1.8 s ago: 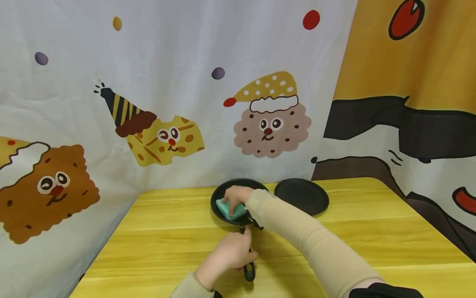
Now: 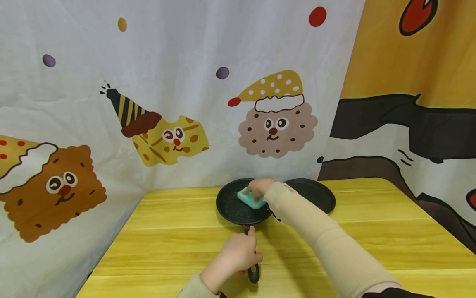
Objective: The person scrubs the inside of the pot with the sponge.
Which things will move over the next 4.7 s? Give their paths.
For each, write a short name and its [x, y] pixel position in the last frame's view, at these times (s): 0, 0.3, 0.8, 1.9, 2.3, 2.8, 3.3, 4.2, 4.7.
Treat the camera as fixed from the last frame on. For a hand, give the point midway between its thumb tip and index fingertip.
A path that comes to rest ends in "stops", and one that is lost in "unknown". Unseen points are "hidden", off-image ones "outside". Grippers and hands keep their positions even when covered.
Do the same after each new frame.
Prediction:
mint green sponge: [252, 199] [255, 201] [256, 207] [242, 213] [238, 211] [237, 208] [237, 204] [245, 203] [249, 205]
right hand: [250, 199] [253, 201] [255, 208] [237, 214] [232, 212] [230, 208] [231, 203] [241, 203] [244, 205]

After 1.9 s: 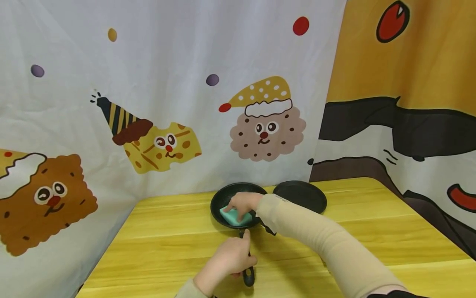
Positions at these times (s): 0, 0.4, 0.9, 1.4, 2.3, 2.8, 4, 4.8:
mint green sponge: [236, 216] [232, 215] [230, 211] [230, 208] [239, 206] [243, 209] [256, 187] [298, 174]
right hand: [230, 218] [226, 216] [224, 212] [224, 207] [234, 207] [237, 209] [248, 187] [290, 172]

